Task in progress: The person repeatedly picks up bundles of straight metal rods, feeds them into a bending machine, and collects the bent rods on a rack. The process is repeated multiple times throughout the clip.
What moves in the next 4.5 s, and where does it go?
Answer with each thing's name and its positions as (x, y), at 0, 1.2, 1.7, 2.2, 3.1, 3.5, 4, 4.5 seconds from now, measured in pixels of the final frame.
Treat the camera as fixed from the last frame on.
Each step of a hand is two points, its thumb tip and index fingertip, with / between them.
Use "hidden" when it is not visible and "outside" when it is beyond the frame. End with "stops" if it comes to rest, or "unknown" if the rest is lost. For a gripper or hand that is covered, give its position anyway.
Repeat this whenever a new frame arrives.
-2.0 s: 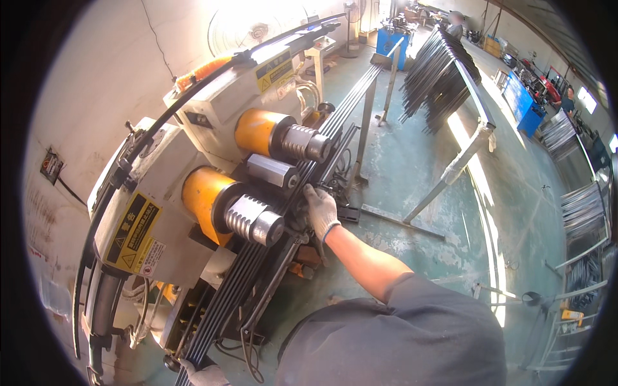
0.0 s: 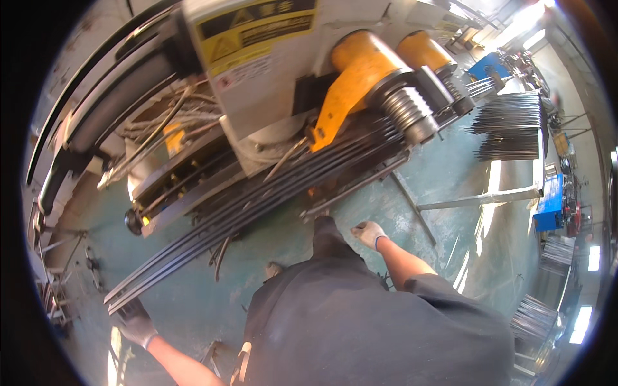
bundle of dark metal rods: (386, 140) (393, 125) (394, 114) (405, 115) (373, 114) (380, 107) stops
left hand: (115, 324)/(114, 303) (248, 243)/(256, 240) (171, 250)/(170, 236) (52, 225)/(65, 186) outside outside outside unknown
right hand: (350, 229)/(354, 228) (393, 217)/(394, 218) (422, 109)/(409, 109) (429, 99)/(415, 97) (417, 93)/(411, 87) (418, 92)/(414, 87) (418, 92)/(415, 87) (415, 92)/(408, 87)

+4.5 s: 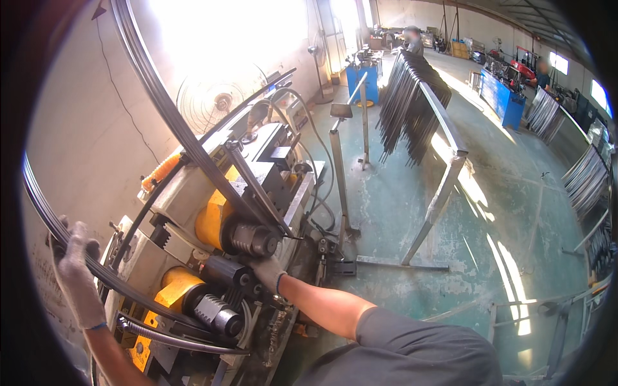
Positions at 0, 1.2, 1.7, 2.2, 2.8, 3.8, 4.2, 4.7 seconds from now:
bundle of dark metal rods: (251, 272) (254, 282) (250, 291) (360, 274) (477, 146) hidden hidden hidden
left hand: (75, 228)/(73, 221) (75, 282)/(79, 285) (78, 287)/(82, 286) outside (374, 341)/(380, 335) outside unknown
right hand: (242, 258)/(241, 254) (246, 273)/(246, 272) (241, 280)/(241, 275) (344, 267)/(342, 266) (469, 142)/(471, 143) (422, 284)/(424, 277) outside outside

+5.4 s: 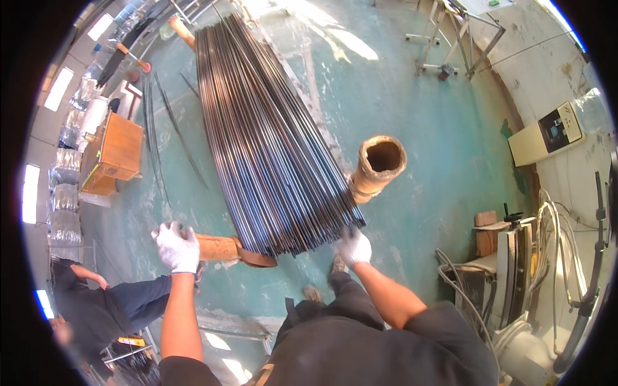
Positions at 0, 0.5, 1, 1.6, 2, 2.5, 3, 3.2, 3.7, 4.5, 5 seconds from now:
bundle of dark metal rods: hidden (293, 121) (290, 123) (285, 150) (294, 214) (362, 343) outside outside outside outside outside
left hand: (187, 230)/(179, 228) (192, 233)/(185, 232) (192, 233)/(186, 233) (262, 253)/(253, 242) (312, 210)/(321, 220) (344, 252)/(347, 258) outside (523, 372)/(528, 363) (528, 337)/(524, 339) (536, 326)/(533, 327) (530, 347)/(528, 346)
right hand: (344, 230)/(347, 234) (337, 202)/(342, 194) (333, 203)/(338, 200) (334, 249)/(347, 253) (365, 372)/(379, 377) outside outside outside outside outside outside

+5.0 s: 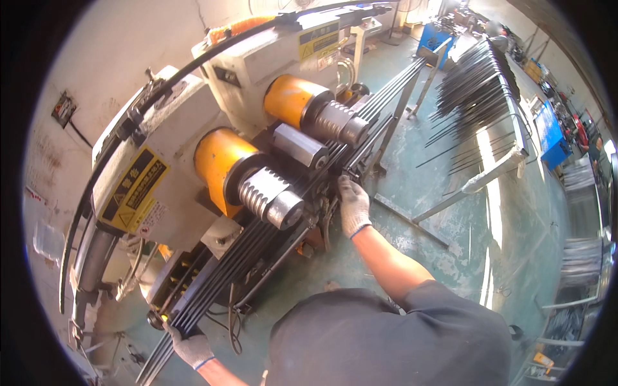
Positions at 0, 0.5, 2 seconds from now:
bundle of dark metal rods: (307, 183) (279, 223) (311, 204)
left hand: (166, 323)/(170, 310) (181, 313)/(186, 300) outside/(150, 379)
right hand: (343, 176)/(337, 181) (328, 237)/(328, 242) (329, 277)/(336, 279)

